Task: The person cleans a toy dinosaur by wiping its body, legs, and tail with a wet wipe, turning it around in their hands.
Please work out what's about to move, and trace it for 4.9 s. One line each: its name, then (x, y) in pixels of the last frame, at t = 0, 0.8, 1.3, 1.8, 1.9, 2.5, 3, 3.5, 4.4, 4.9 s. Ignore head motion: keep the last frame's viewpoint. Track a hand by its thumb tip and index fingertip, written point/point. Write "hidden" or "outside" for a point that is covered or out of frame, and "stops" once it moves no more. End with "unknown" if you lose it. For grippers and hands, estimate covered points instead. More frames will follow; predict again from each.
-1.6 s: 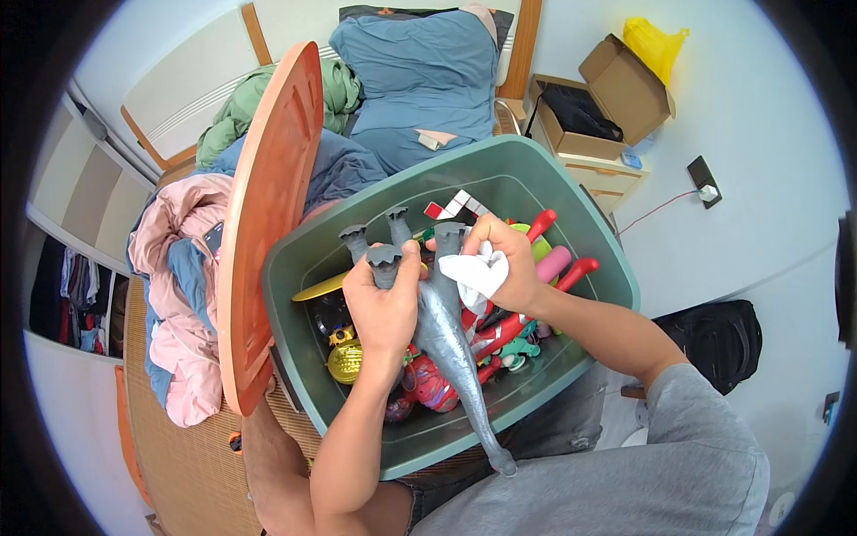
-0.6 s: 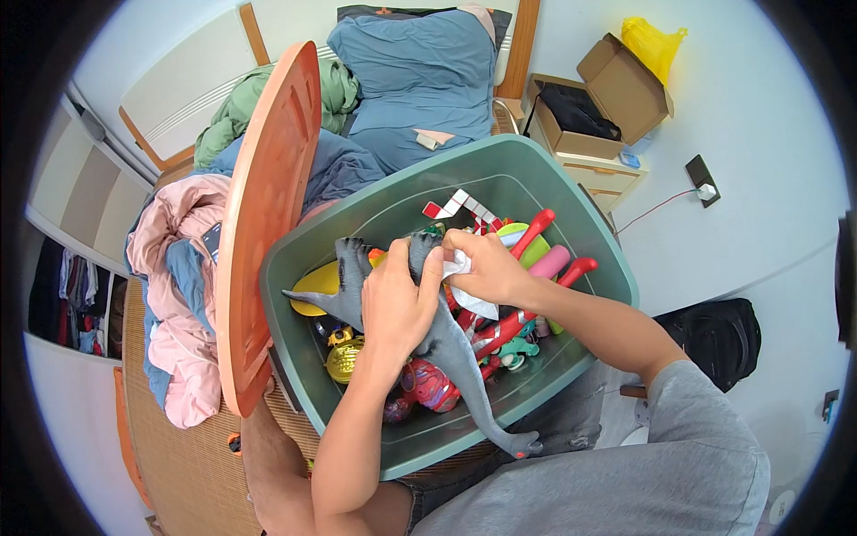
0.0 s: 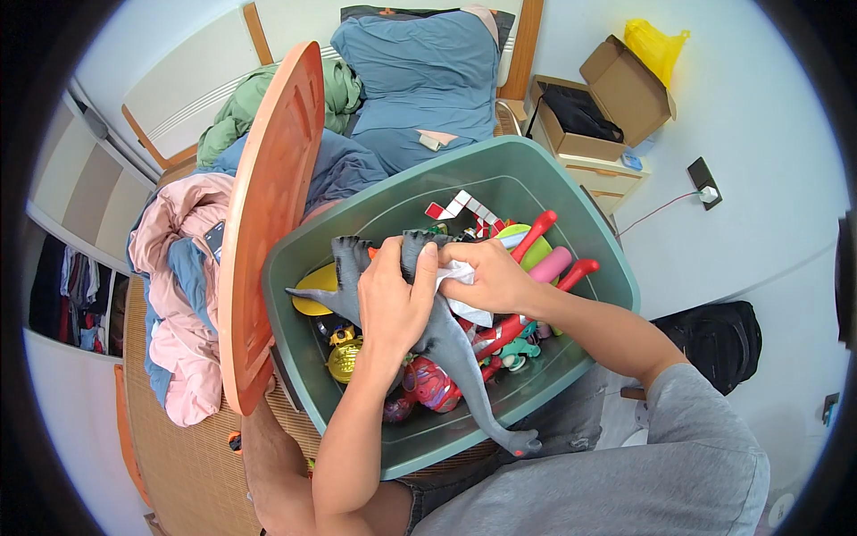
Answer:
right hand: (442, 285)/(438, 268) (446, 277)/(437, 261) (443, 275)/(433, 256) (444, 268)/(439, 251) (442, 272)/(436, 255) stops

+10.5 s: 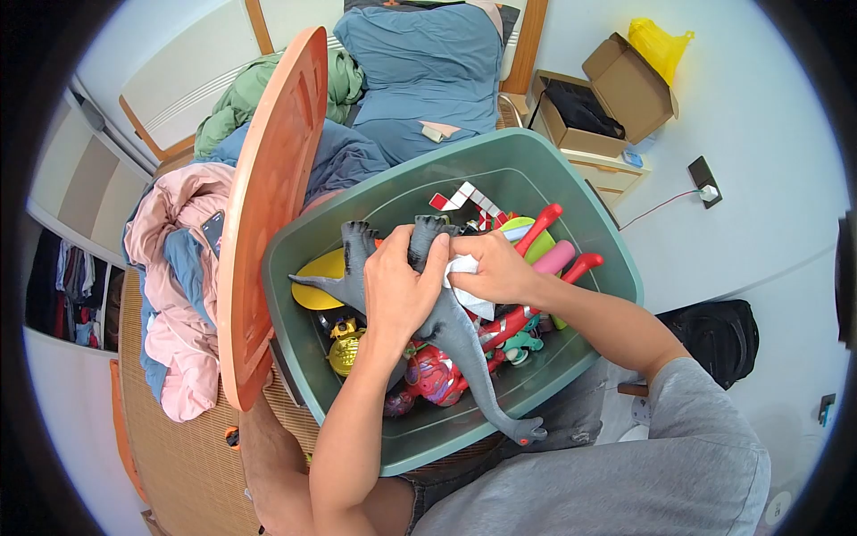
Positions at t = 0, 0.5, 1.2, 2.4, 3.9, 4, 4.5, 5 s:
gray long-necked toy dinosaur: (428, 306) (427, 305) (440, 307) (438, 282) (430, 273) stops
white wet wipe: (463, 277) (463, 277) (462, 279) (471, 263) stops
left hand: (441, 238)/(423, 233) (441, 237)/(423, 232) (433, 234)/(424, 221) (260, 416)/(255, 418) (239, 349)/(239, 353) (239, 350)/(239, 354) (238, 356)/(238, 360) (238, 361)/(238, 364)
right hand: (450, 276)/(440, 260) (449, 273)/(438, 260) (433, 266)/(427, 260) (446, 223)/(449, 241) (449, 223)/(445, 234) (449, 223)/(445, 235) (443, 231)/(442, 234) (445, 229)/(443, 232)

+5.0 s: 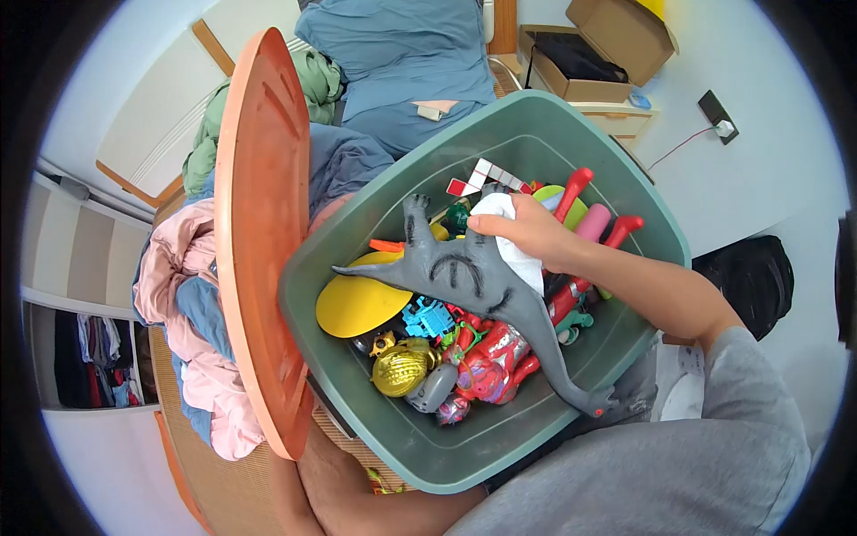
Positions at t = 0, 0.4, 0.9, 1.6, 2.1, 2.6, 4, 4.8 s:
gray long-necked toy dinosaur: (466, 276) (465, 277) (470, 281) (475, 282) (472, 279) (478, 280) (474, 260) (432, 257)
white wet wipe: (512, 249) (510, 248) (507, 251) (506, 253) (503, 258) (508, 258) (523, 230) (501, 261)
left hand: (280, 395)/(280, 398) (279, 395)/(280, 398) (276, 395)/(276, 398) (292, 440)/(291, 440) outside outside (405, 245)/(360, 259) (408, 234)/(420, 224)
right hand: (473, 223)/(471, 226) (471, 223)/(469, 226) (469, 223)/(469, 224) (472, 225)/(473, 227) (473, 225)/(473, 224) (477, 227)/(477, 226) (497, 202)/(488, 208) (504, 243)/(488, 217)

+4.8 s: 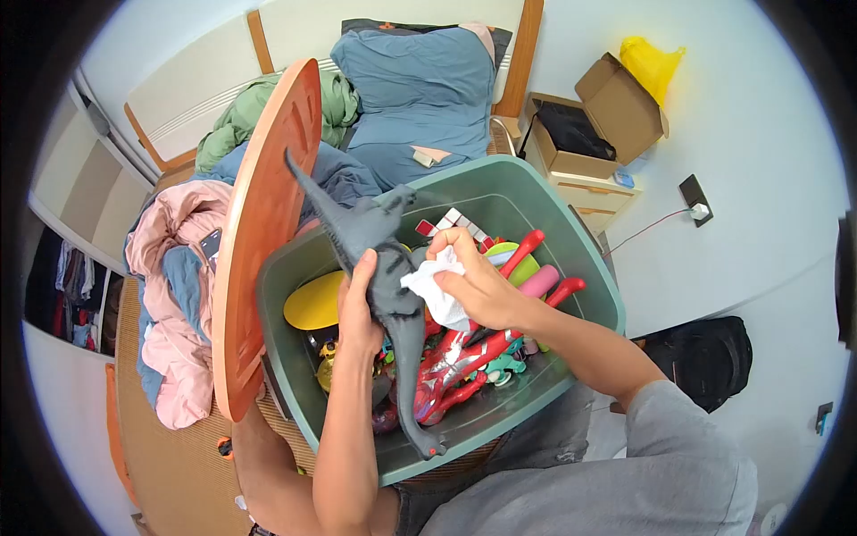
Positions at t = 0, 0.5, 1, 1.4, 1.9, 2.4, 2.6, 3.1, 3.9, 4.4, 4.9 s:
gray long-necked toy dinosaur: (386, 275) (393, 271) (394, 268) (397, 267) (397, 266) (401, 268) (402, 267) (394, 277) (398, 288) (395, 290) (393, 293)
white wet wipe: (437, 287) (422, 288) (422, 292) (425, 290) (427, 284) (426, 280) (426, 275) (426, 164) (666, 211) (621, 250) (649, 314)
left hand: (370, 251)/(383, 248) (394, 257)/(386, 251) (387, 252)/(392, 248) (385, 252)/(392, 247) (382, 252)/(394, 252) (388, 253)/(396, 252) (388, 253)/(396, 250) (378, 259)/(383, 256) (378, 261)/(383, 258) (380, 263)/(382, 255) (373, 258)/(385, 259)
right hand: (441, 272)/(434, 251) (417, 279)/(417, 266) (418, 284)/(419, 271) (420, 280)/(423, 265) (420, 268)/(427, 261) (416, 262)/(423, 256) (418, 260)/(424, 251) (426, 158)/(422, 147) (674, 202)/(659, 197) (630, 215)/(600, 204) (666, 311)/(669, 314)

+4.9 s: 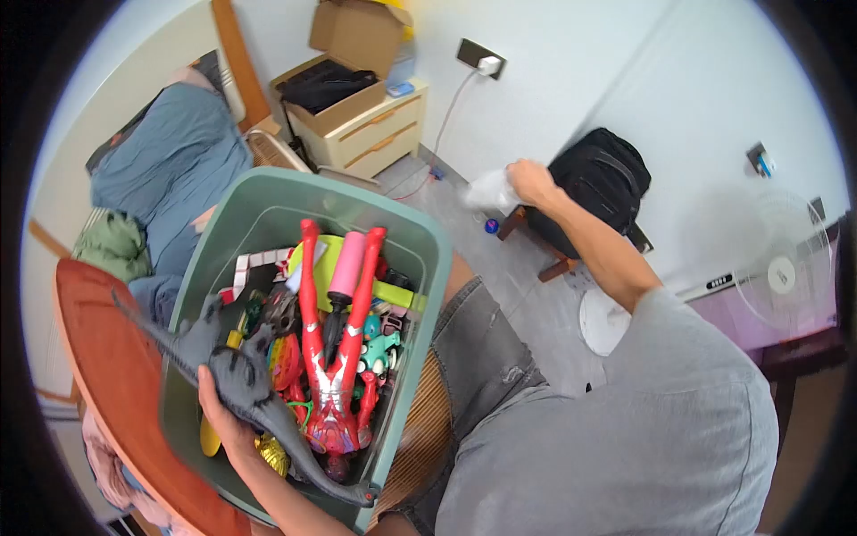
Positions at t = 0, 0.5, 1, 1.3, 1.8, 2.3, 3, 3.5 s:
gray long-necked toy dinosaur: (238, 378) (233, 386) (230, 399) (236, 403) (231, 349) (226, 369) (220, 370) (231, 363)
white wet wipe: (491, 193) (405, 145) (225, 310) (233, 311) (224, 293) (205, 336) (211, 336) (282, 368)
left hand: (197, 370)/(214, 355) (193, 375)/(212, 357) (190, 381)/(203, 357) (189, 383)/(206, 356) (233, 356)/(207, 350) (236, 359)/(216, 356) (224, 367)/(203, 361) (232, 368)/(203, 363)
right hand: (507, 178)/(514, 177) (407, 161)/(401, 152) (212, 376)/(215, 368) (210, 385)/(207, 364) (224, 299)/(226, 307) (206, 343)/(208, 332) (208, 350)/(205, 322) (203, 338)/(206, 338)

